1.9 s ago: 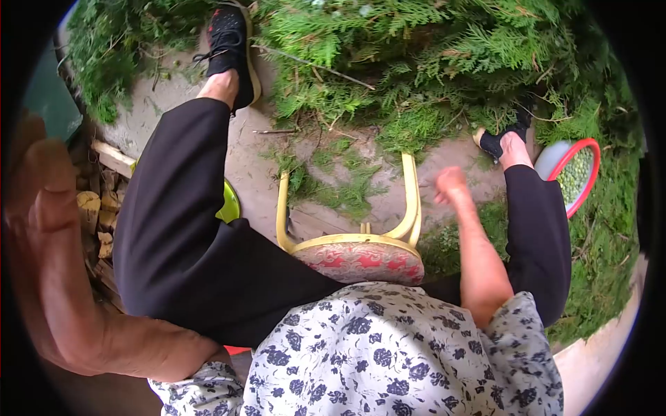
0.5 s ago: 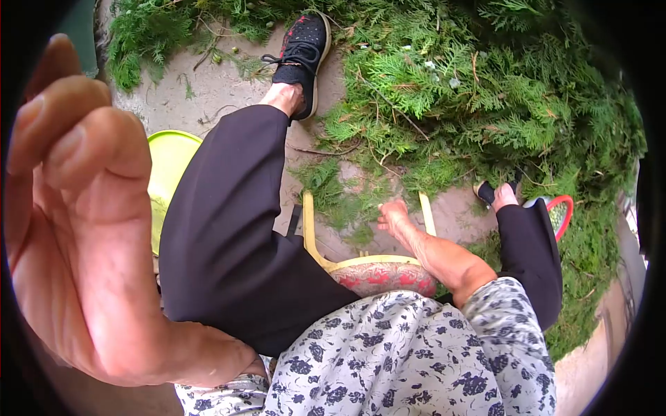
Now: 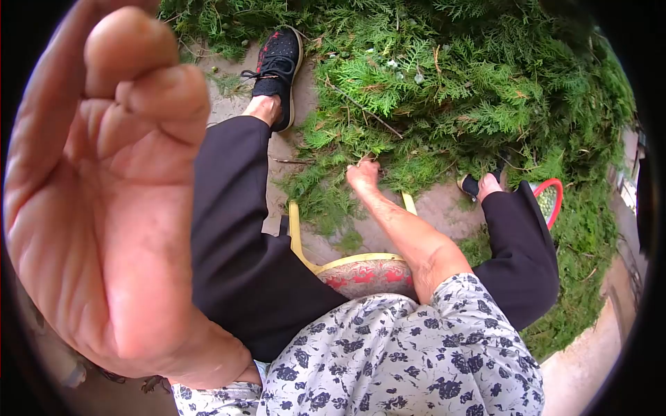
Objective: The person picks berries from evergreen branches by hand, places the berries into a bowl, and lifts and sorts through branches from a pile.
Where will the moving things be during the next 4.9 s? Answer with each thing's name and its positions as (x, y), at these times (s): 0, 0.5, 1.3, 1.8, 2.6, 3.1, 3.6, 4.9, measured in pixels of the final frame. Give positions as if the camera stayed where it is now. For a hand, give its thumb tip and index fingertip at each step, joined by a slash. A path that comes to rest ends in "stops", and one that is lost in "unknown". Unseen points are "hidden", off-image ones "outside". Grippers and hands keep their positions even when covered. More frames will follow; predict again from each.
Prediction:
small evergreen sprig with berries: hidden hidden hidden hidden hidden hidden (343, 201) (416, 153)
right hand: (352, 168)/(365, 158) (344, 164)/(338, 144) (342, 152)/(343, 148) (360, 160)/(360, 156) (351, 156)/(352, 149) (329, 177)/(326, 172) (348, 186)/(345, 183) (449, 188)/(436, 151)

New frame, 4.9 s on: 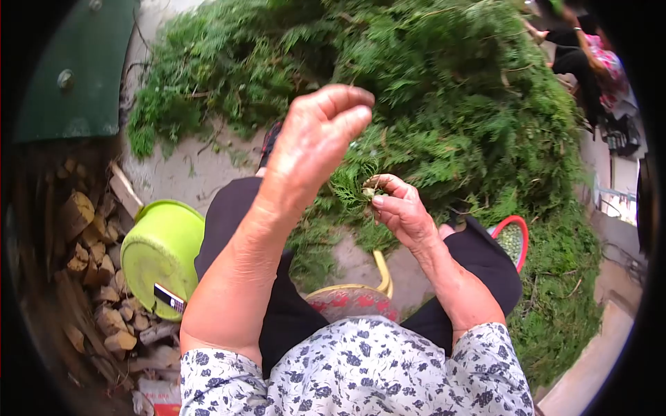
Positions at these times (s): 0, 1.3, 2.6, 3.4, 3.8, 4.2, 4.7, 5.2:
small evergreen sprig with berries: (356, 183) (458, 142) (442, 130) (432, 117) (446, 136) (454, 137) (441, 116) (452, 124)
handful of green berries: hidden (484, 159) (479, 152) (473, 148) (473, 152) (468, 168) (462, 159) (465, 172)
left hand: (372, 112)/(374, 104) (477, 153)/(471, 151) (456, 136)/(453, 135) (448, 126)/(444, 123) (459, 147)/(458, 143) (458, 145)/(459, 134) (459, 128)/(456, 132) (464, 135)/(461, 141)
right hand: (376, 198)/(368, 183) (473, 154)/(474, 140) (495, 147)/(481, 135) (488, 156)/(475, 125) (473, 168)/(470, 127) (465, 175)/(453, 137) (470, 170)/(456, 148) (482, 154)/(463, 142)

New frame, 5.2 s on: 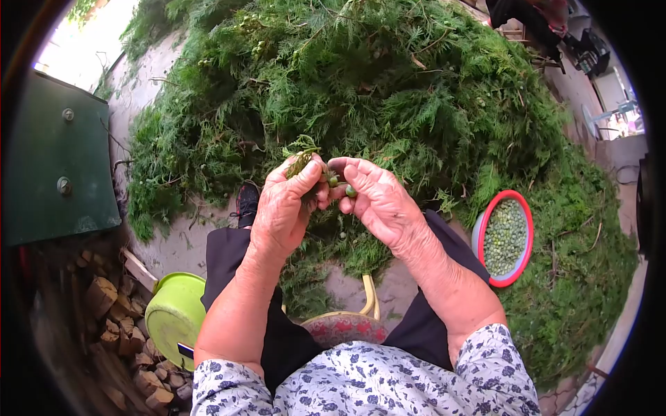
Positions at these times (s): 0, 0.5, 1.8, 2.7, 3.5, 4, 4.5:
handful of green berries: (347, 189) (355, 190) hidden hidden hidden (347, 257) (476, 228)
left hand: (316, 161)/(321, 166) (311, 162)/(319, 167) (304, 242)/(305, 221) (303, 222)/(305, 194) (297, 225)/(301, 198) (296, 219)/(296, 195) (300, 217)/(302, 193)
right hand: (355, 165)/(338, 162) (358, 177)/(349, 173) (367, 239)/(366, 237) (356, 238)/(361, 233) (349, 245)/(350, 243) (346, 247)/(346, 245) (477, 218)/(480, 215)

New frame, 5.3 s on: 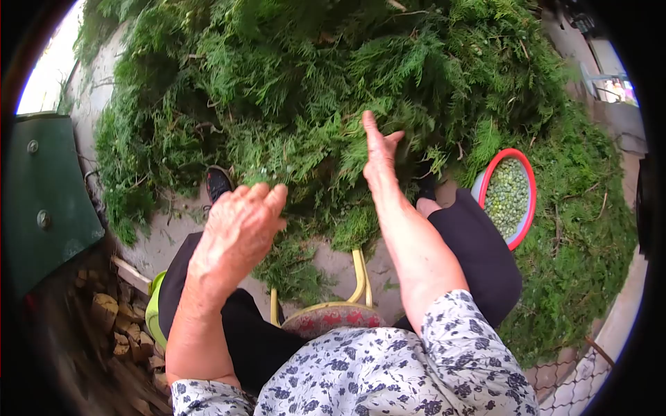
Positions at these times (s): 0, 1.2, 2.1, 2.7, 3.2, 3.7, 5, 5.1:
large bunch of evergreen branches: (338, 140) (346, 176) (336, 175) (343, 175) (341, 176) (355, 178) hidden hidden
left hand: (276, 222)/(278, 192) (293, 150)/(246, 139) (282, 169)/(241, 159) (296, 165)/(299, 172) (265, 192)/(280, 182) (289, 253)/(306, 250) unknown
right hand: (363, 117)/(401, 136) (306, 235)/(314, 240) (377, 144)/(388, 151) (389, 156)/(379, 161) (394, 165)/(377, 161) (467, 221)/(441, 197) unknown

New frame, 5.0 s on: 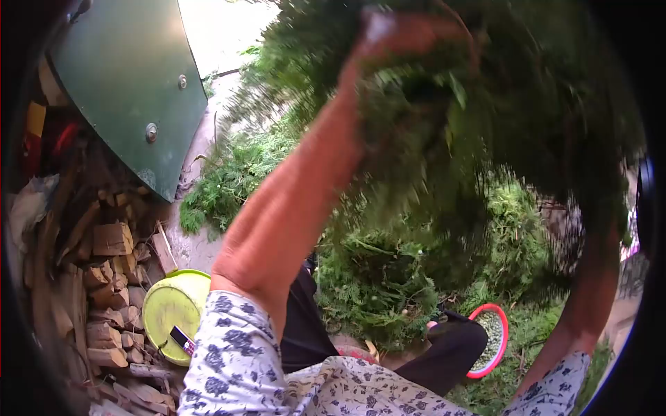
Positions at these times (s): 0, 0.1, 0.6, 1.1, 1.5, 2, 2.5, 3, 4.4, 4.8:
large bunch of evergreen branches: (458, 114) (451, 88) (355, 149) (369, 189) (369, 189) hidden hidden hidden hidden hidden
small flat evergreen frond: hidden hidden (310, 240) (310, 240) (311, 265) (351, 255) hidden hidden hidden hidden
bright green evergreen sprig: hidden hidden hidden (380, 279) (380, 279) (412, 268) hidden hidden hidden hidden
bunch of evergreen branches with long bare stems: hidden hidden hidden hidden hidden (395, 255) (397, 272) (392, 276) (463, 205) (456, 128)
left hand: (455, 55)/(455, 45) (415, 33)/(411, 24) (317, 118)/(295, 112) (329, 165)/(319, 164) (300, 262)/(297, 256) (340, 255)/(338, 249) (372, 261)/(358, 268) (358, 276)/(333, 271) (456, 248)/(461, 227) (459, 102)/(435, 80)
right hand: (551, 135)/(538, 134) (534, 109)/(523, 112) (395, 142)/(409, 130) (419, 134)/(416, 136) (383, 286)/(393, 279) (414, 274)/(428, 270) (374, 279)/(375, 277) (410, 285)/(418, 290) (484, 240)/(482, 231) (500, 148)/(499, 151)

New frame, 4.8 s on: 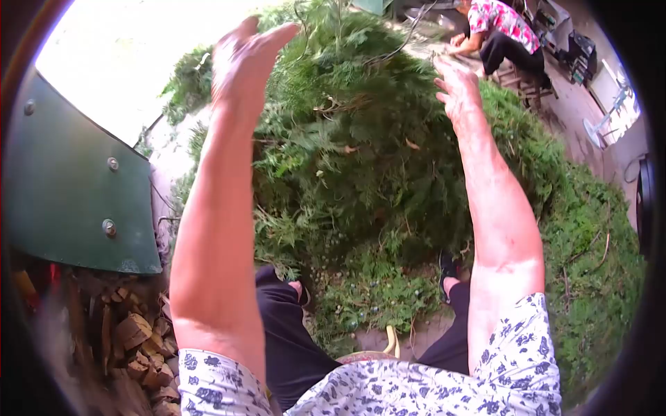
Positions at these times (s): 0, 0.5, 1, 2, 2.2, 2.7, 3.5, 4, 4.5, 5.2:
small bunch of evergreen twigs: hidden (385, 282) (387, 272) (391, 242) (393, 237) (397, 247) (436, 306) (524, 59) hidden hidden
left hand: (302, 37)/(267, 31) (322, 276)/(317, 284) (371, 290)/(361, 293) (384, 248)/(368, 249) (376, 233)/(352, 236) (387, 250)/(378, 253) (413, 339)/(410, 321) (501, 25)/outside (333, 113)/(324, 108) (349, 216)/(351, 218)
right hand: (432, 60)/(436, 63) (433, 274)/(437, 279) (397, 292)/(408, 296) (394, 252)/(398, 256) (406, 245)/(407, 247) (403, 258)/(402, 252) (416, 354)/(416, 337) (582, 25)/(549, 4) (474, 112)/(475, 114) (421, 294)/(423, 292)

